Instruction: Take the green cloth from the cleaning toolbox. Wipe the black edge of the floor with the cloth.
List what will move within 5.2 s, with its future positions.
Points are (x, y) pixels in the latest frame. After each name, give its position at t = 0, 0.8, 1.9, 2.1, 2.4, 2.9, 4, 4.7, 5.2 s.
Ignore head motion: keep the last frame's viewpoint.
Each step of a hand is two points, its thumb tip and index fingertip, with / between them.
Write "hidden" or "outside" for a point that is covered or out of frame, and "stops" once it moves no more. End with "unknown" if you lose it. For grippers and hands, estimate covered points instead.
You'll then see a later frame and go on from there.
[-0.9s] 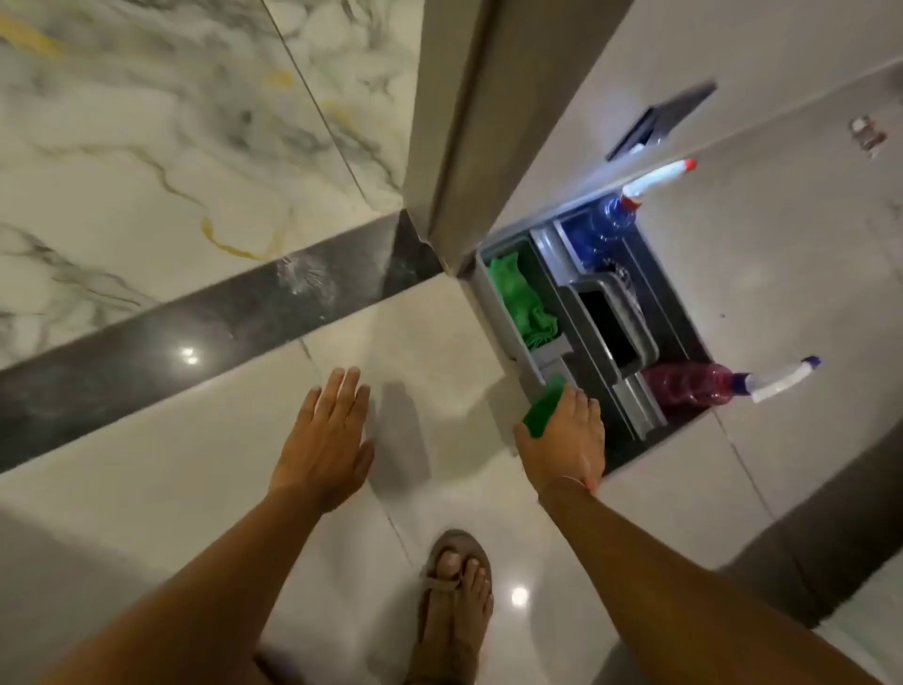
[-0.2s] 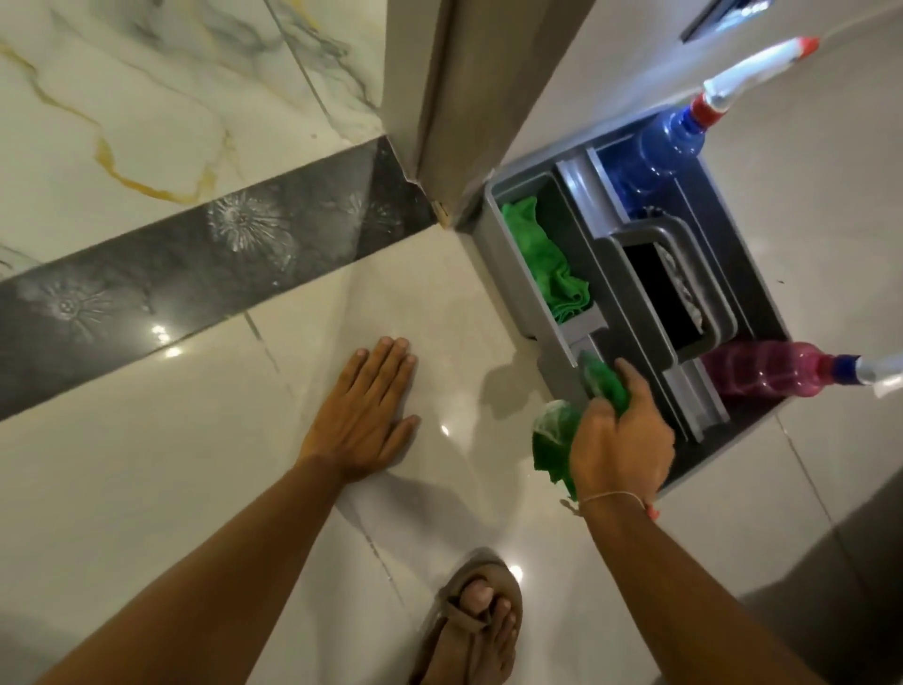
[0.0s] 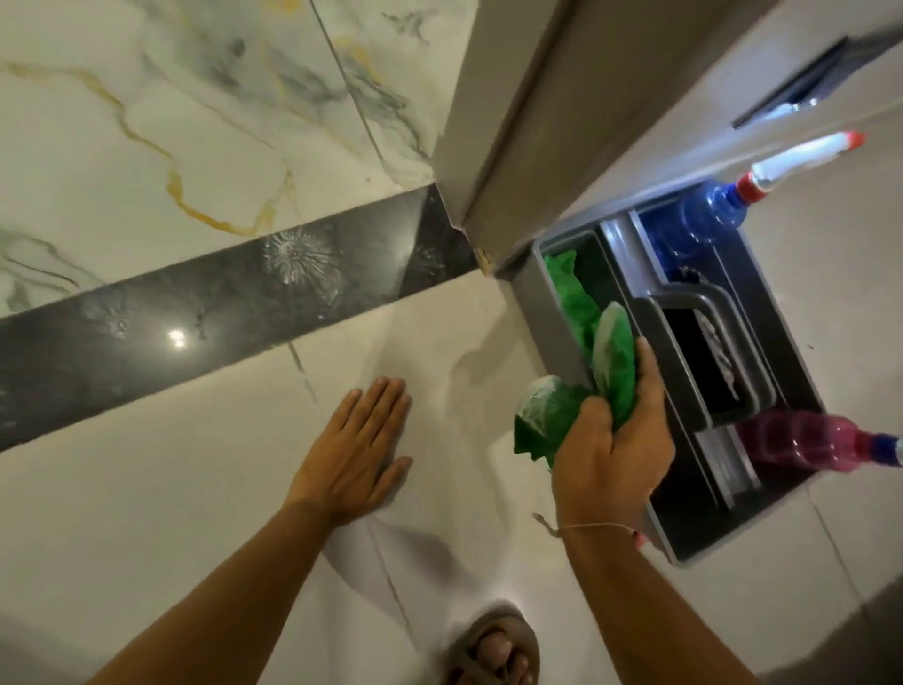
green cloth: (581, 395) (372, 289) (248, 316) (306, 287) (202, 345) (105, 346) outside outside (180, 327)
left hand: (404, 456)/(397, 396) (291, 466)/(278, 405) (178, 491)/(140, 441) (138, 501)/(88, 457) (53, 530)/outside outside outside outside (100, 519)/(24, 484)
right hand: (594, 405)/(649, 342) (351, 335)/(343, 286) (231, 367)/(203, 316) (274, 305)/(284, 249) (207, 405)/(161, 354) (84, 381)/(50, 318) outside outside (203, 380)/(135, 341)

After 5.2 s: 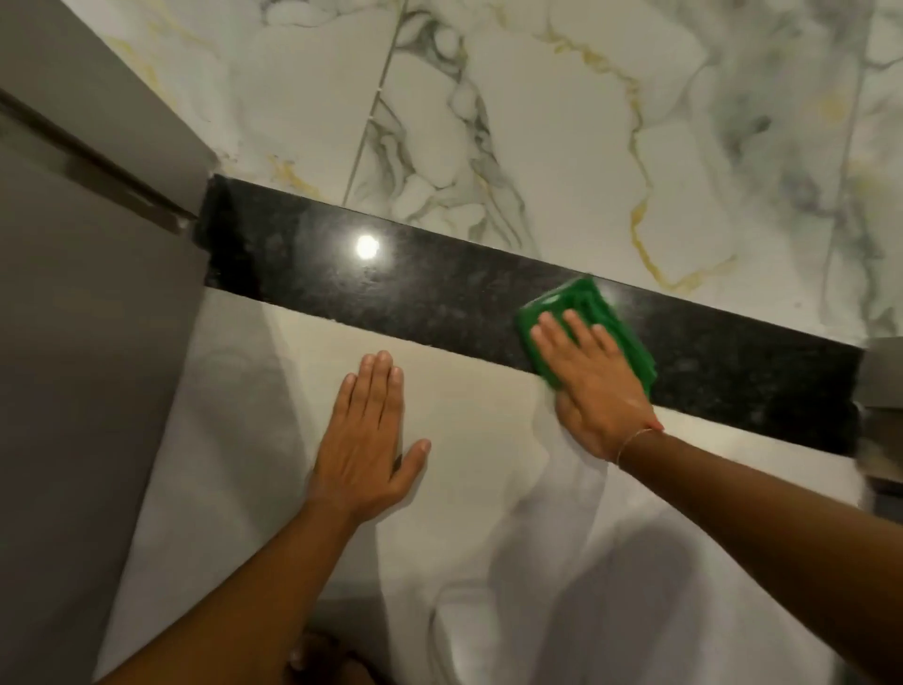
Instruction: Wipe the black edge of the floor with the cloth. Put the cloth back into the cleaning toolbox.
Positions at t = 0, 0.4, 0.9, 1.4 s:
green cloth: (587, 338) (731, 372) (828, 412) (900, 594)
left hand: (421, 437)/(392, 370) (531, 488)/(521, 411) (640, 533)/(651, 462) (683, 592)/(708, 521)
right hand: (566, 389)/(542, 323) (698, 406)/(701, 337) (781, 417)/(829, 367) outside

